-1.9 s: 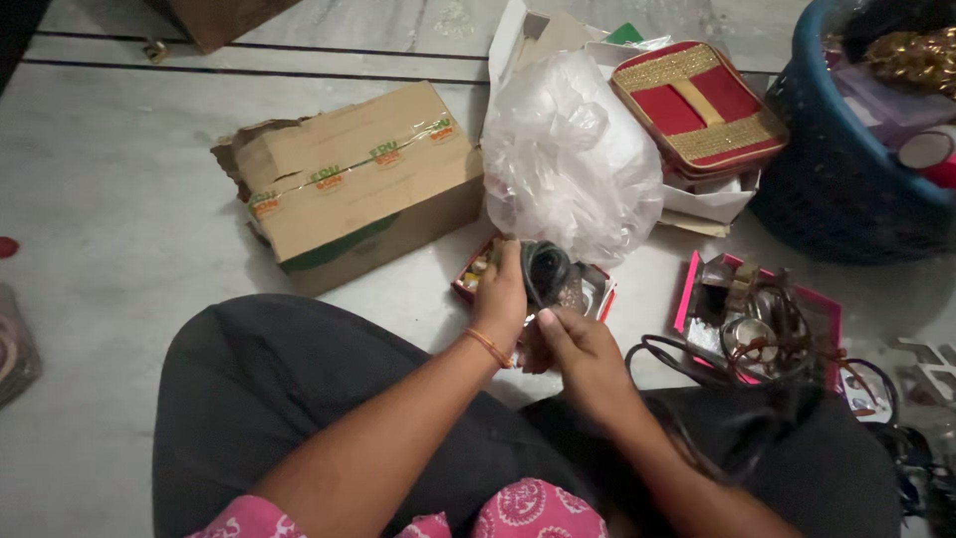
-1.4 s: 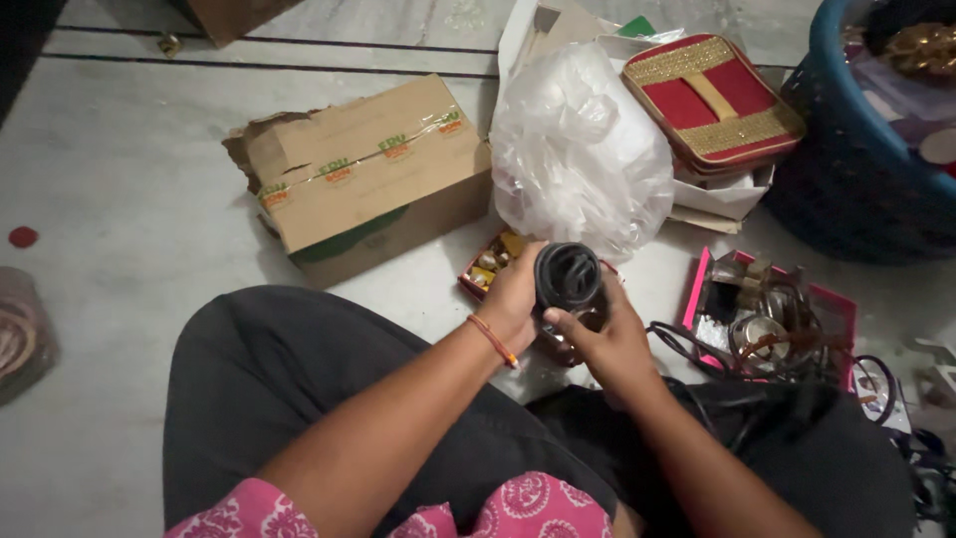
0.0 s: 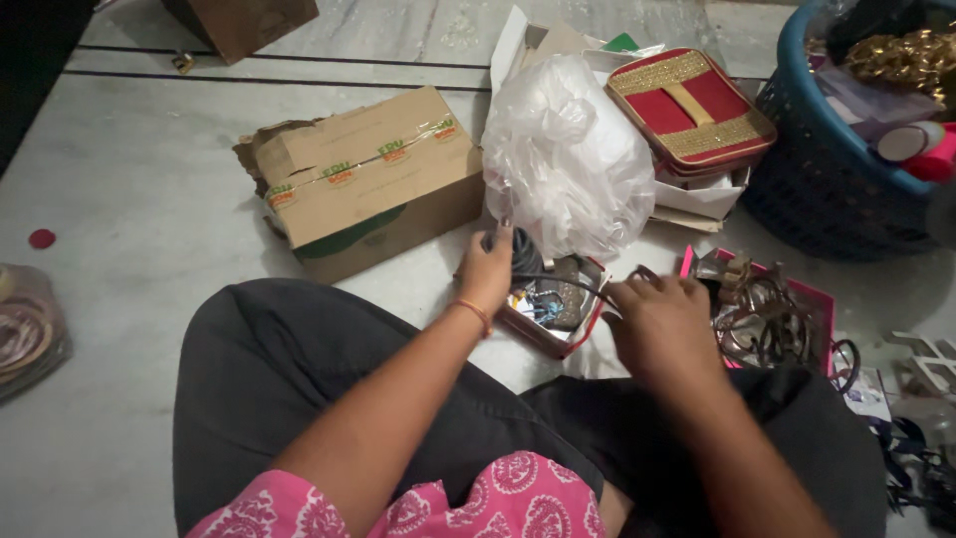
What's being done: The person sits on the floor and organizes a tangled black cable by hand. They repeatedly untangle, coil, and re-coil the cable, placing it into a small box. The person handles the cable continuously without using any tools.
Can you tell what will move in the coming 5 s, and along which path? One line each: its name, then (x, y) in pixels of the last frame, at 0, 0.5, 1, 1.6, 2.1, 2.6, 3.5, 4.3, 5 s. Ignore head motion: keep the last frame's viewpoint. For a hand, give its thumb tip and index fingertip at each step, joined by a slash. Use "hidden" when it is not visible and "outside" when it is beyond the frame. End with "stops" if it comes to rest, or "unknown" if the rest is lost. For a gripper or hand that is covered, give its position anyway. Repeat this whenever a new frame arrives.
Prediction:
black coiled cable: (517, 254) (506, 239) (423, 199) (461, 215) (518, 245) (514, 238) (554, 297) (556, 299) (546, 260)
left hand: (509, 223)/(504, 241) (478, 203)/(493, 222) (373, 169)/(409, 187) (439, 180)/(444, 191) (518, 223)/(499, 220) (496, 206)/(500, 216) (536, 247)/(556, 287) (547, 331)/(578, 257) (571, 268)/(543, 234)
right hand: (602, 321)/(601, 289) (618, 315)/(640, 267) (747, 296)/(747, 281) (726, 301)/(781, 254) (650, 288)/(665, 257) (544, 307)/(541, 312) (596, 276)/(553, 298) (568, 295)/(567, 278) (568, 296)/(575, 245)

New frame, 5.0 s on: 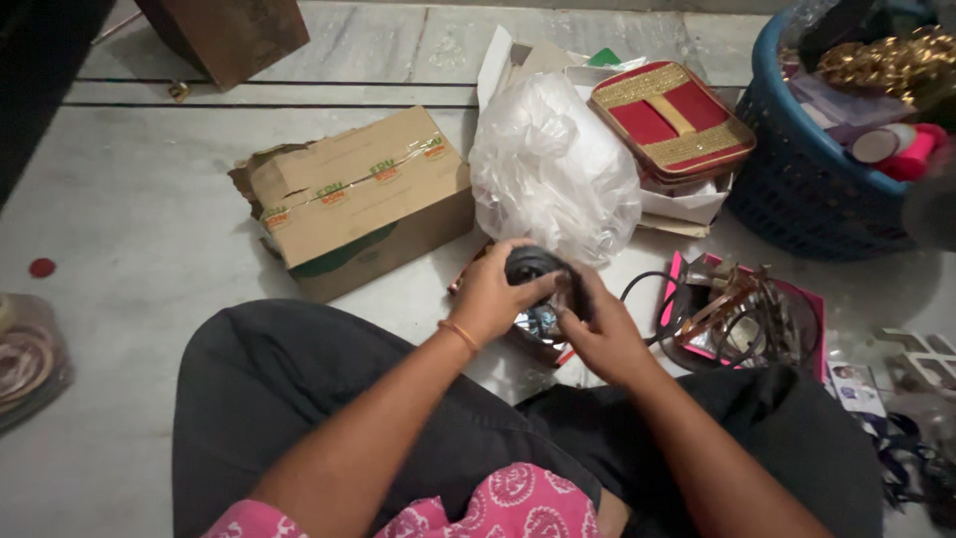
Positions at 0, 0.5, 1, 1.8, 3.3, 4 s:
black coiled cable: (535, 272) (559, 277) (569, 282) (557, 276) (517, 222) (496, 209)
left hand: (560, 280)/(532, 247) (562, 268)/(558, 257) (586, 311)/(574, 248) (579, 305)/(562, 265) (528, 215)/(526, 211) (528, 207)/(472, 210)
right hand: (558, 308)/(563, 257) (560, 311)/(583, 252) (585, 316)/(590, 251) (589, 323)/(595, 297) (555, 287)/(572, 235) (537, 329)/(533, 319)

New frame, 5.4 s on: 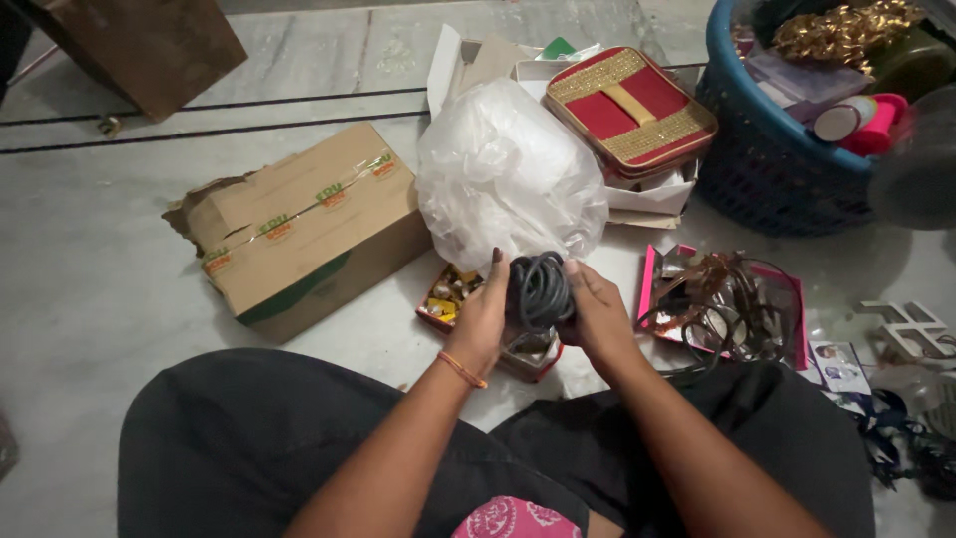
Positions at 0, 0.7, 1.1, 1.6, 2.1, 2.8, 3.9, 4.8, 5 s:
black coiled cable: (539, 290) (530, 288) (543, 286) (531, 312) (509, 319) (502, 302) (513, 309) (521, 302) (518, 295)
left hand: (498, 258)/(537, 274) (490, 265)/(496, 266) (509, 259)/(522, 254) (534, 276)/(532, 286) (509, 276)/(500, 276) (479, 266)/(509, 266) (480, 255)/(501, 271) (535, 279)/(509, 262) (539, 281)/(508, 259)
right hand: (573, 263)/(549, 280) (524, 314)/(522, 281) (528, 303)/(530, 284) (545, 329)/(544, 271) (532, 352)/(521, 283) (537, 304)/(531, 279) (537, 315)/(528, 280) (548, 296)/(541, 270) (551, 289)/(542, 269)

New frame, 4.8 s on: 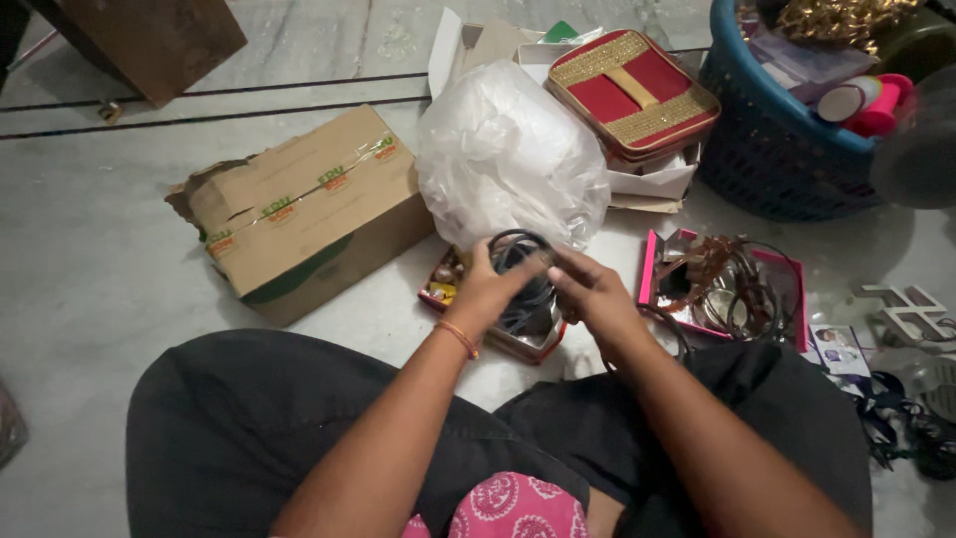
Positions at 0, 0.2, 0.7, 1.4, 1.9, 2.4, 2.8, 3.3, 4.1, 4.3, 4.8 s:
black coiled cable: (523, 281) (520, 274) (495, 253) (508, 265) (519, 275) (501, 252) (498, 242) (526, 268) (535, 322) (531, 302) (542, 275)
left hand: (536, 258)/(511, 243) (541, 260)/(510, 239) (494, 236)/(478, 230) (475, 248)/(512, 252) (499, 246)/(493, 245) (477, 237)/(500, 241) (475, 233)/(506, 238) (504, 243)/(534, 256) (529, 280)/(579, 304) (508, 268)/(553, 287) (556, 317)/(528, 230)
right hand: (549, 275)/(543, 250) (552, 268)/(544, 250) (540, 272)/(542, 283) (539, 284)/(528, 256) (531, 299)/(538, 251) (526, 305)/(548, 236) (557, 302)/(567, 296) (583, 270)/(581, 246) (582, 350)/(527, 282) (571, 329)/(543, 266) (560, 297)/(558, 244)

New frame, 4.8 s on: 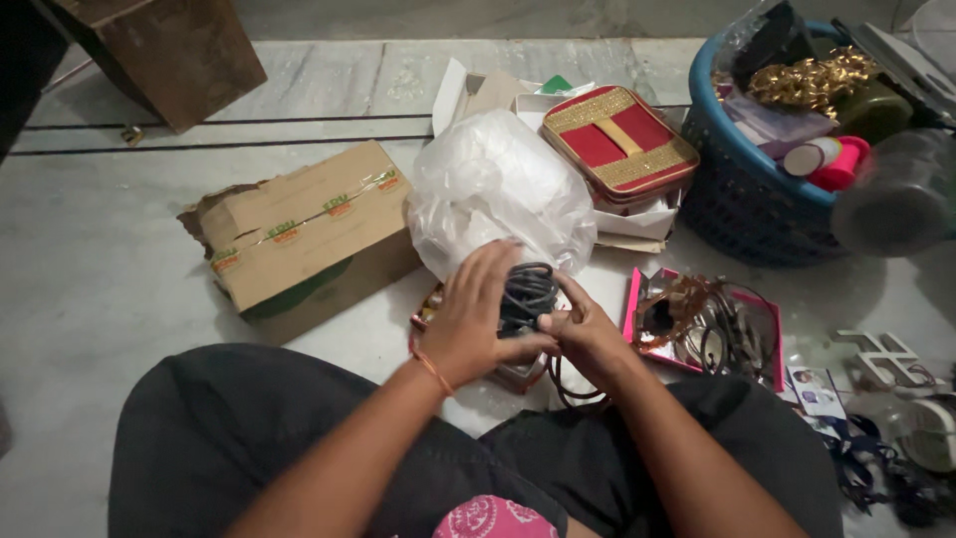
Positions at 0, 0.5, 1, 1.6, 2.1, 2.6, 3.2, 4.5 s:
black coiled cable: (526, 300) (513, 316) (504, 283) (517, 295) (513, 300) (508, 319) (499, 323) (539, 342)
left hand: (537, 340)/(514, 258) (522, 345)/(504, 290) (518, 281)/(499, 261) (498, 280)/(508, 274) (525, 294)/(509, 266) (520, 292)/(512, 293) (497, 277)/(495, 283) (529, 393)/(546, 300)
right hand: (542, 322)/(543, 274) (516, 335)/(517, 295) (549, 283)/(538, 278) (498, 319)/(535, 266) (516, 320)/(531, 271) (497, 355)/(529, 283) (523, 316)/(482, 329) (519, 345)/(538, 320)

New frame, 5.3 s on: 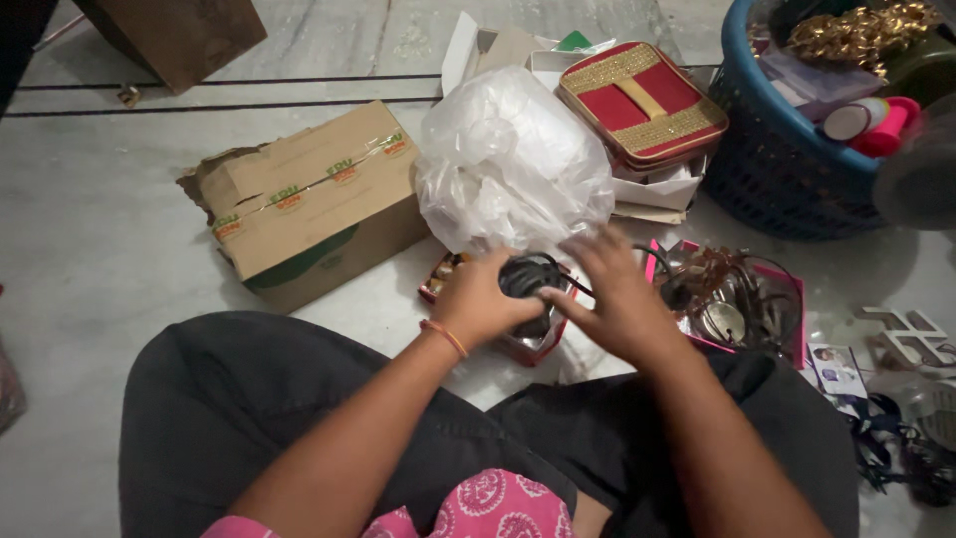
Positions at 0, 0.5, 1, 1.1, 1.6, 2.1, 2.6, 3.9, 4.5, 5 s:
black coiled cable: (530, 282) (499, 279) (489, 297) (494, 301) (490, 285) (511, 298) (502, 294) (513, 286) (536, 315) (536, 328)
left hand: (540, 302)/(522, 258) (502, 277)/(494, 260) (481, 271)/(484, 282) (488, 277)/(487, 286) (488, 265)/(486, 273) (519, 293)/(495, 291) (500, 276)/(496, 287) (499, 267)/(509, 266) (535, 312)/(540, 241) (528, 334)/(521, 264)
right hand: (548, 296)/(570, 238) (598, 314)/(618, 292) (652, 294)/(654, 294) (642, 279)/(653, 269) (585, 274)/(608, 261) (574, 263)/(626, 217) (610, 253)/(597, 256) (607, 271)/(583, 281) (585, 281)/(582, 269) (572, 293)/(559, 282)

